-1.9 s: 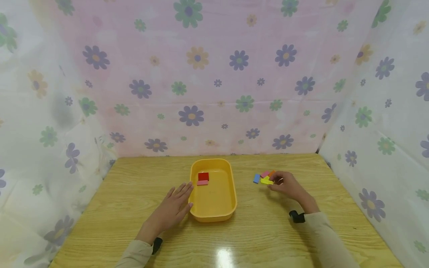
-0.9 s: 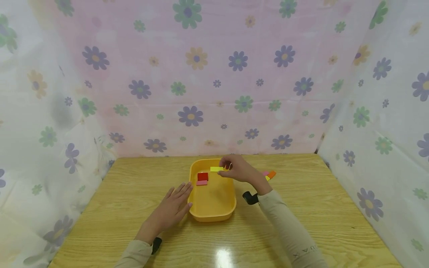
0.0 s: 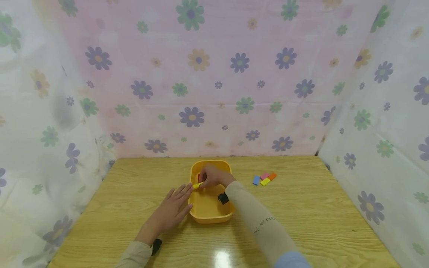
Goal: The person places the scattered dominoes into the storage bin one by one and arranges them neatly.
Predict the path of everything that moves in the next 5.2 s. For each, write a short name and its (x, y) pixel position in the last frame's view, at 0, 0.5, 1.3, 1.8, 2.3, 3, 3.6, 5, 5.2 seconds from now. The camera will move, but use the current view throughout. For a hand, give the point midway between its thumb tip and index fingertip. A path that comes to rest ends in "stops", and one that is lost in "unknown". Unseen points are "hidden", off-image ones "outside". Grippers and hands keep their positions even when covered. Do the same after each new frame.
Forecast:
right hand: (196, 187) (197, 189) (200, 189) (202, 189) (204, 189) (204, 190) (201, 189) (212, 169) (225, 164)

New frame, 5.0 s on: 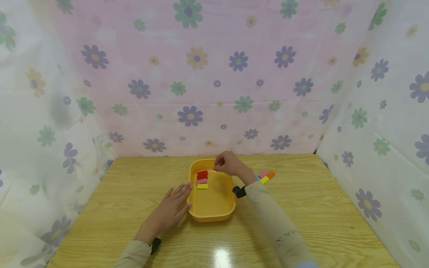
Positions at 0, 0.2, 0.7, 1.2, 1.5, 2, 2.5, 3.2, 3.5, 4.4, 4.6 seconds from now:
orange domino: (271, 174) (271, 174) (271, 174) (271, 174) (271, 175) (271, 178) (274, 178) (244, 173) (228, 175) (205, 170) (205, 171)
right hand: (210, 169) (223, 163) (257, 169) (265, 177) (268, 175) (269, 179) (271, 180) (242, 177) (227, 179) (204, 173) (204, 174)

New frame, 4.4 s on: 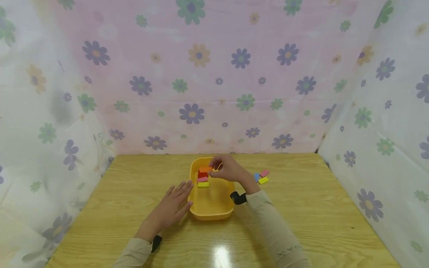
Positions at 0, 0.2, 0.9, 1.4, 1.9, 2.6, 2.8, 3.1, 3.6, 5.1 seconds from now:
orange domino: (206, 169) (206, 169) (203, 185) stops
right hand: (205, 172) (205, 172) (203, 186) (202, 191) (202, 190) stops

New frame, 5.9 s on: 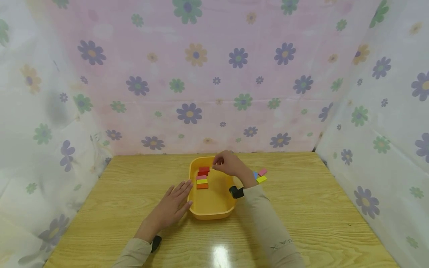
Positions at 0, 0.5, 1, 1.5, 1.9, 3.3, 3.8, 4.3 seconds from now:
yellow domino: (262, 179) (262, 179) (262, 179) (263, 178) (262, 181) (247, 181) (225, 181) (204, 170)
right hand: (209, 167) (240, 166) (259, 177) (261, 179) (260, 183) (246, 185) (224, 184) (204, 173)

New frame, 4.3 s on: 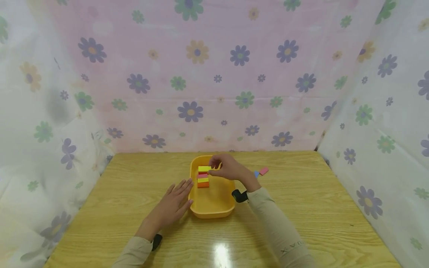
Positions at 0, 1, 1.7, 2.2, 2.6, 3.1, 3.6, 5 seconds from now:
yellow domino: (204, 169) (203, 190) stops
right hand: (205, 171) (204, 191) (204, 191) (204, 191) (204, 191) (205, 187) (219, 168) (262, 173)

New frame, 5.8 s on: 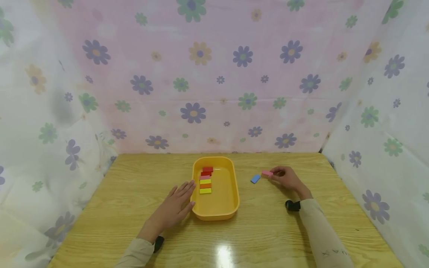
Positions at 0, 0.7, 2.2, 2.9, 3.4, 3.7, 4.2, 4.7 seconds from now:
pink domino: (267, 173) (256, 175) (205, 184) (204, 194) stops
right hand: (265, 176) (254, 178) (204, 185) (203, 192) (207, 197) stops

